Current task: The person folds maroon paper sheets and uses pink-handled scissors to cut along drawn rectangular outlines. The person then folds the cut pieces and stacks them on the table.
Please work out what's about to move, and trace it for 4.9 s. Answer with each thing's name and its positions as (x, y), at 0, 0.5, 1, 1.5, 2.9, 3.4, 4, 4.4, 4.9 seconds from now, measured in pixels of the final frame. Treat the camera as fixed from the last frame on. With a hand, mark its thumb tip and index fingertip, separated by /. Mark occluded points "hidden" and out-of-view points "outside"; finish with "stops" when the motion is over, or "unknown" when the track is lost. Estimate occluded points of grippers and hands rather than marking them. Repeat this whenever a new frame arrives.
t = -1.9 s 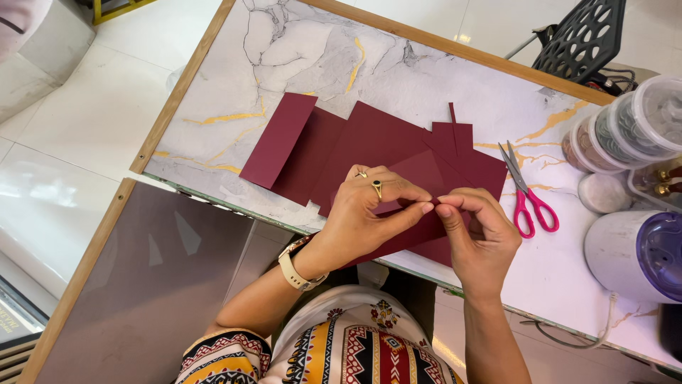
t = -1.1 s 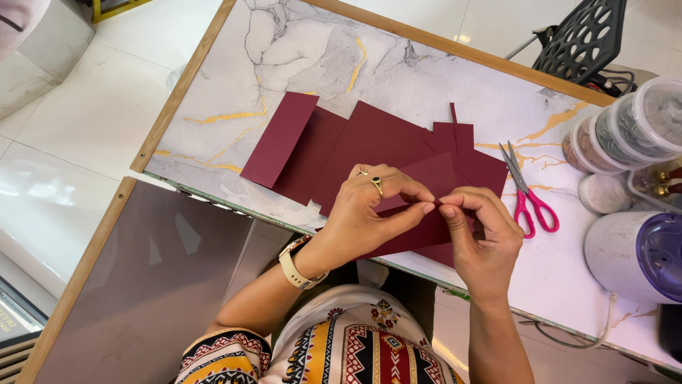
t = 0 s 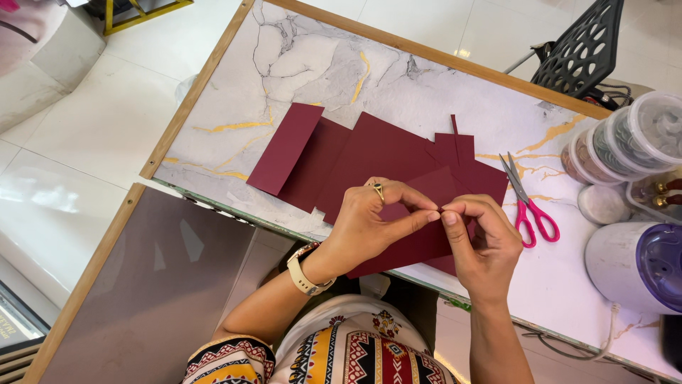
maroon paper sheet with slit: (410, 222) (415, 215) (419, 209) (422, 208) (423, 219) (432, 209) stops
left hand: (435, 215)/(434, 208) (417, 196)/(415, 190) (425, 204)/(419, 197) (433, 213)/(426, 207) (438, 220)/(433, 214) (441, 222)/(437, 214) (441, 225)/(432, 214) stops
right hand: (447, 206)/(445, 209) (442, 213)/(452, 208) (450, 208)/(456, 206) (449, 211)/(457, 207) (455, 214)/(460, 216) (462, 216)/(461, 219) (450, 219)/(457, 217) (442, 223)/(461, 207) (449, 220)/(461, 218)

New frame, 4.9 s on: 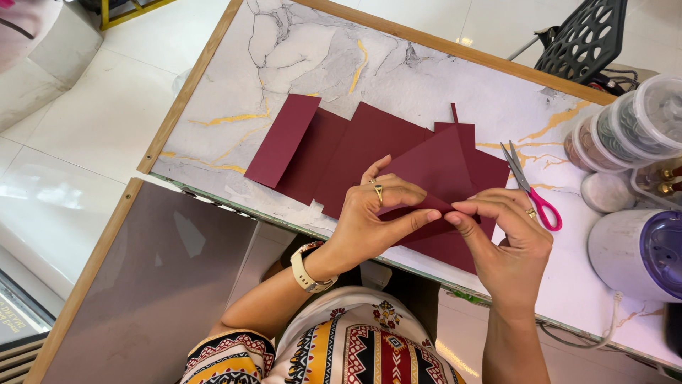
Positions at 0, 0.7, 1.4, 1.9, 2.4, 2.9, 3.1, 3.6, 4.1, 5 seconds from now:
maroon paper sheet with slit: (426, 194) (426, 197) (430, 202) (424, 201) (422, 214) (429, 202) (429, 201) (428, 204) (432, 204) (433, 206)
left hand: (437, 216)/(427, 207) (441, 220)/(434, 209) (439, 224)/(430, 222) (431, 219)/(414, 222) (434, 225)/(422, 220) (439, 226)/(428, 218) (441, 224)/(432, 216) (442, 225)/(432, 212) (436, 215)/(425, 209) (439, 212)/(435, 202)
right hand: (446, 210)/(458, 208) (448, 213)/(462, 205) (456, 217)/(464, 223) (453, 217)/(457, 213) (455, 217)/(453, 225) (453, 214)/(457, 212) (453, 211)/(456, 214) (454, 211)/(456, 217) (455, 211)/(460, 209) (454, 213)/(455, 217)

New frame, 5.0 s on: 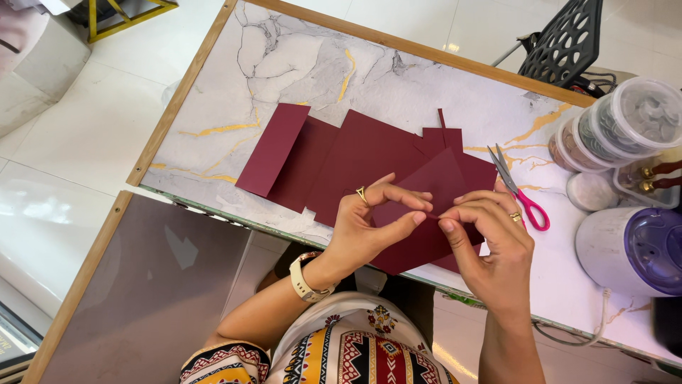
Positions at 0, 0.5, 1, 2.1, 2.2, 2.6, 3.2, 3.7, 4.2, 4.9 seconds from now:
maroon paper sheet with slit: (422, 211) (422, 211) (424, 210) (439, 195) (441, 195) (427, 189) (417, 184) (399, 186) (385, 188) (385, 191)
left hand: (428, 217)/(423, 207) (429, 223)/(426, 207) (436, 226)/(423, 208) (440, 227)/(420, 232) (441, 229)/(424, 201) (439, 210)/(438, 202) (434, 207)/(436, 205) (415, 177)/(418, 159) (416, 196)/(421, 172) (413, 197)/(419, 167)
right hand: (442, 217)/(444, 221) (447, 218)/(448, 222) (448, 220)/(450, 226) (453, 221)/(454, 228) (457, 219)/(459, 226) (447, 210)/(452, 206) (440, 206)/(445, 207) (431, 192)/(437, 186) (421, 197)/(423, 185) (428, 189)/(437, 179)

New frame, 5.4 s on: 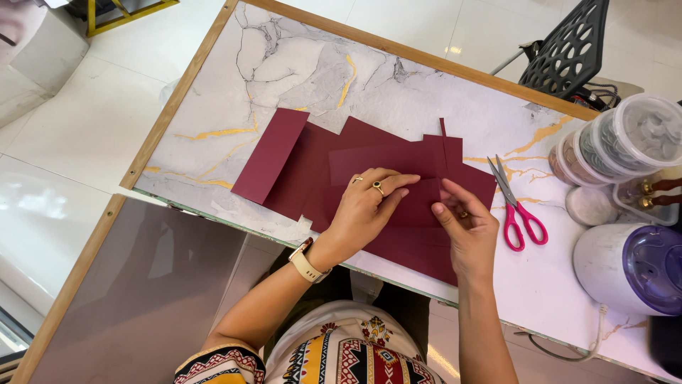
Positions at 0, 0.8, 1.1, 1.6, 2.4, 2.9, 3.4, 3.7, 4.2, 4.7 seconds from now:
maroon paper sheet with slit: (392, 188) (429, 224) (426, 231) (426, 230) (426, 244) (426, 236) (393, 199) (392, 199) (392, 199) (397, 201)
left hand: (407, 191)/(419, 177) (414, 192)/(414, 158) (410, 195)/(416, 181) (407, 187)/(410, 176) (410, 207)/(417, 186) (414, 191)/(416, 180) (390, 151)/(392, 148) (389, 151)/(391, 149) (391, 158)/(396, 145) (405, 196)/(403, 167)
right hand: (432, 206)/(448, 182) (459, 210)/(483, 178) (452, 205)/(473, 169) (443, 202)/(465, 166) (452, 191)/(456, 189) (452, 181)/(454, 178) (391, 207)/(402, 178) (390, 207)/(402, 178) (393, 207)/(403, 178) (410, 210)/(406, 190)

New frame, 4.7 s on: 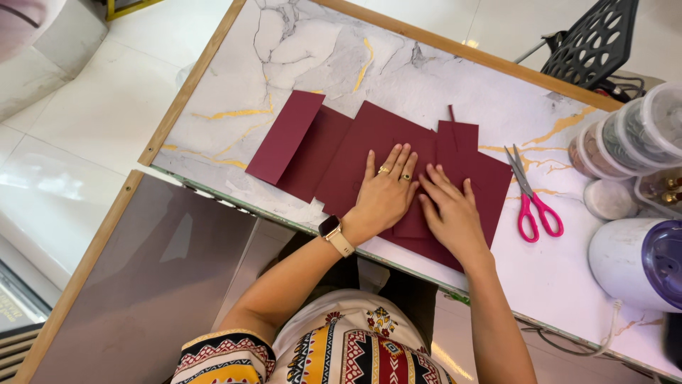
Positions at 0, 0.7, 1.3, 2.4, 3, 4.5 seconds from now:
maroon paper sheet with slit: (409, 188) (414, 188) (413, 189) (412, 189) (427, 189) (417, 211)
right hand: (422, 197)/(418, 177) (438, 147)/(440, 146) (439, 142)/(441, 142) (438, 224)/(434, 223) (426, 217)/(444, 185) (500, 234)/(502, 184)

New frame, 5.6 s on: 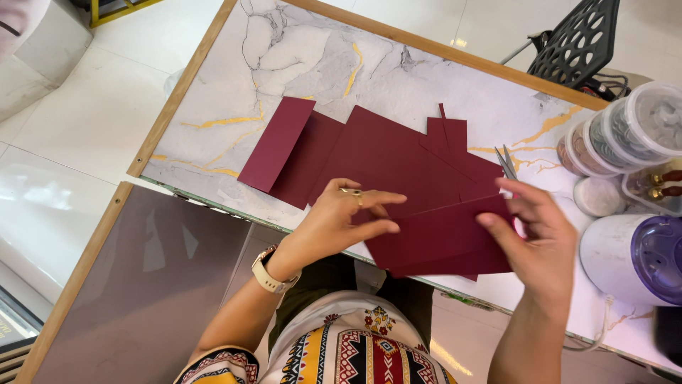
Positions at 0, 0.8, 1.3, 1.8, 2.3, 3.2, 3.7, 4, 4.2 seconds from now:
maroon paper sheet with slit: (443, 239) (429, 130) (423, 168) (426, 181) (413, 159) (410, 163) (416, 165) (419, 175) (414, 177)
left hand: (395, 230)/(405, 201) (436, 200)/(432, 203) (357, 152)/(331, 188) (366, 158)/(365, 128) (337, 165)/(321, 144) (342, 163)/(325, 144) (350, 160)/(336, 143) (377, 183)/(375, 151) (383, 186)/(394, 169)
right hand: (483, 216)/(505, 182) (424, 204)/(431, 219) (422, 237)/(423, 248) (432, 248)/(435, 254) (462, 196)/(463, 197) (468, 195)/(467, 193) (470, 202)/(471, 198) (468, 183)/(481, 166) (460, 183)/(466, 175)

